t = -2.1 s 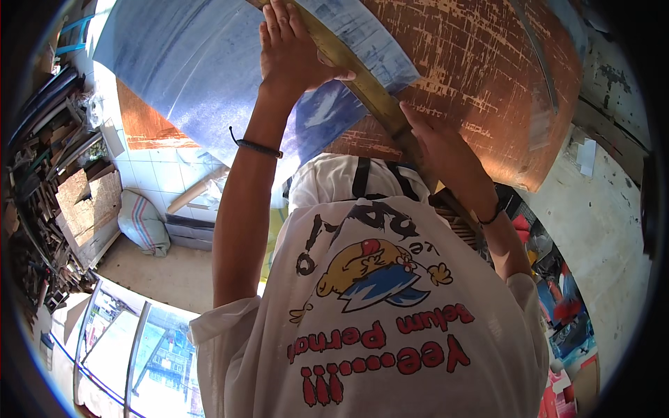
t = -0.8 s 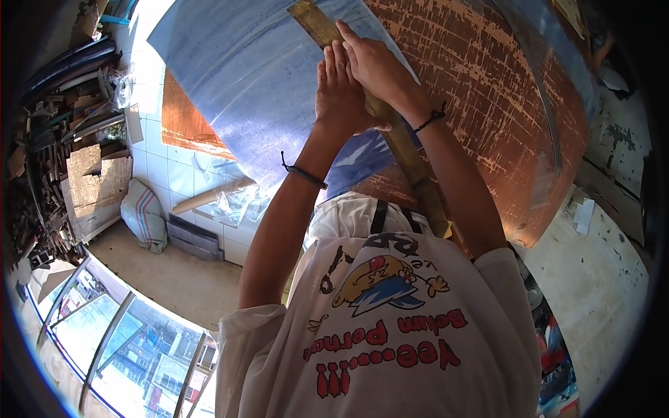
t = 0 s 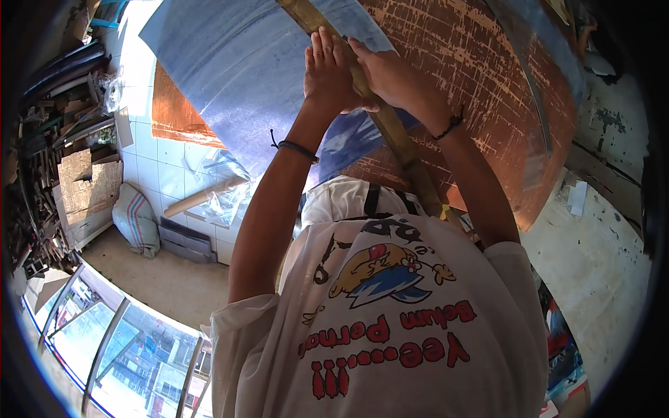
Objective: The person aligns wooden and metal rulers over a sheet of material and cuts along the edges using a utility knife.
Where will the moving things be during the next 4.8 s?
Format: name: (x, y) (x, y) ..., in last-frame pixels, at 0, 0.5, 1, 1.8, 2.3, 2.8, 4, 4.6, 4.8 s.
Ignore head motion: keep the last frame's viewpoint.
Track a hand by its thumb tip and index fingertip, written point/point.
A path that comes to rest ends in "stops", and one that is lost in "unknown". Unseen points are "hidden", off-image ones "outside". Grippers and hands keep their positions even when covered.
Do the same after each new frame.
utility knife: (353, 50) (406, 125) (420, 141) (329, 18) (343, 24) (328, 21) (341, 34) (375, 75) (391, 98)
right hand: (362, 63)/(354, 39) (413, 139)/(404, 109) (429, 157)/(423, 128) (333, 30)/(326, 7) (346, 32)/(340, 8) (334, 29)/(324, 7) (348, 45)/(339, 22) (386, 96)/(376, 67) (398, 116)/(390, 88)

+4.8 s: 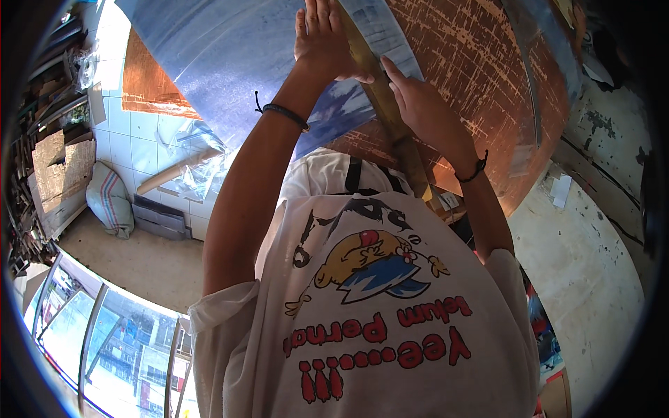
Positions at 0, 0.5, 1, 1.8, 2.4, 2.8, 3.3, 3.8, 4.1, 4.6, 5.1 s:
utility knife: (387, 71) (404, 110) (416, 106) outside outside (369, 42) (409, 122) outside outside outside (380, 62)
right hand: (392, 90)/(386, 61) (412, 131)/(406, 100) (418, 121)/(413, 88) outside (341, 7)/outside (378, 63)/(371, 35) (414, 141)/(408, 112) (367, 24)/outside (336, 2)/outside (342, 12)/outside (385, 80)/(380, 50)

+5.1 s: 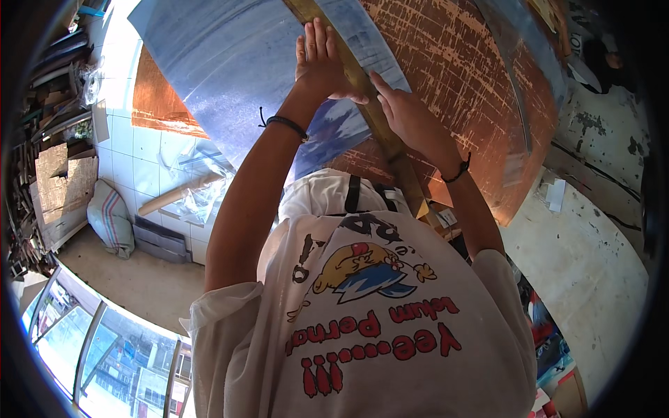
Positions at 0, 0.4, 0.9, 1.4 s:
utility knife: (375, 85) (393, 118) (411, 152) (332, 19)
right hand: (380, 101)/(375, 73) (399, 136)/(393, 106) (416, 161)/(411, 132) (335, 31)/(333, 4)

